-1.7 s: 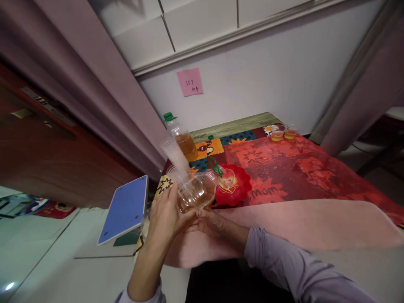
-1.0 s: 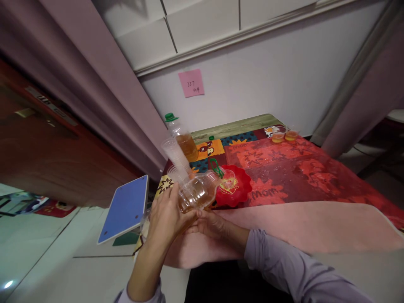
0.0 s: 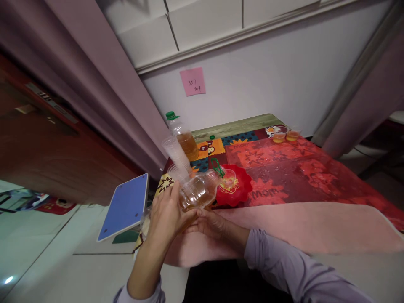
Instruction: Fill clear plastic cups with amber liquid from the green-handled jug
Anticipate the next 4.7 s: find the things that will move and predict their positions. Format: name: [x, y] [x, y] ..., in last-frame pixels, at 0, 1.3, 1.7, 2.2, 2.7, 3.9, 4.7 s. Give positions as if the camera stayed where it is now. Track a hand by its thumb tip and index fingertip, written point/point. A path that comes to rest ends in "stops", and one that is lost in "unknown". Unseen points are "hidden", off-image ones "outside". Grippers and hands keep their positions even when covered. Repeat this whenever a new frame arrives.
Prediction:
open green-handled jug of amber liquid: [196, 193] [197, 192] [197, 192] [197, 192] [197, 192] [192, 195] [171, 206]
left hand: [193, 208]/[181, 184] [195, 207]/[181, 183] [194, 208]/[181, 183] [194, 208]/[181, 183] [195, 208]/[182, 183] [194, 214]/[168, 187] [174, 223]/[148, 206]
right hand: [197, 213]/[184, 216] [197, 214]/[185, 216] [197, 213]/[184, 215] [197, 213]/[185, 216] [197, 213]/[183, 216] [190, 223]/[187, 197] [207, 225]/[207, 219]

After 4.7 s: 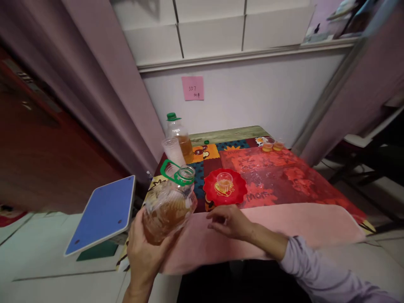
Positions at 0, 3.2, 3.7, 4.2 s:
left hand: [174, 224]/[144, 207] [171, 227]/[137, 216] [172, 225]/[138, 212] [174, 226]/[139, 213]
right hand: [207, 226]/[206, 221] [178, 180]/[176, 177] unknown

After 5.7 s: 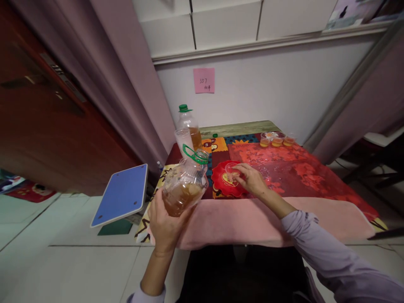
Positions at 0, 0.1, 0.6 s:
right hand: [236, 174]/[232, 170] [236, 171]/[234, 163] [198, 209]/[189, 191]

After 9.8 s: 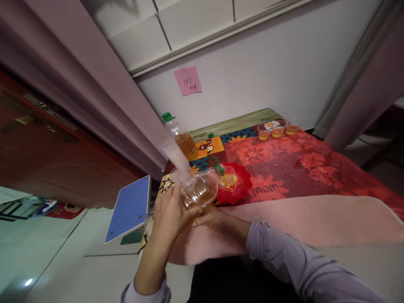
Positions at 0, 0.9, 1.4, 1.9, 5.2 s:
open green-handled jug of amber liquid: [198, 191] [198, 191] [198, 191] [198, 191] [175, 213]
left hand: [196, 206]/[181, 183] [196, 206]/[182, 182] [195, 206]/[182, 183] [196, 205]/[181, 181] [176, 226]/[149, 210]

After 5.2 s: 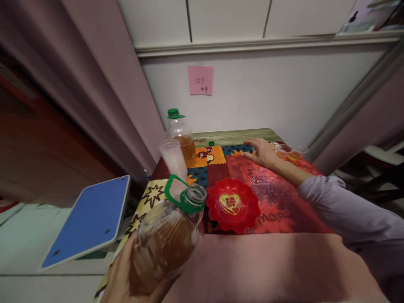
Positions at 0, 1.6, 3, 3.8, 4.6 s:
open green-handled jug of amber liquid: [167, 241] [167, 230] [173, 223] [185, 224] [192, 218]
left hand: [168, 264]/[130, 235] [169, 260]/[133, 230] [175, 252]/[141, 224] [185, 247]/[158, 215] [187, 241]/[169, 203]
right hand: [242, 153]/[243, 145] [187, 187]/[182, 179] [227, 211]/[225, 210] [191, 285]/[174, 239] unknown

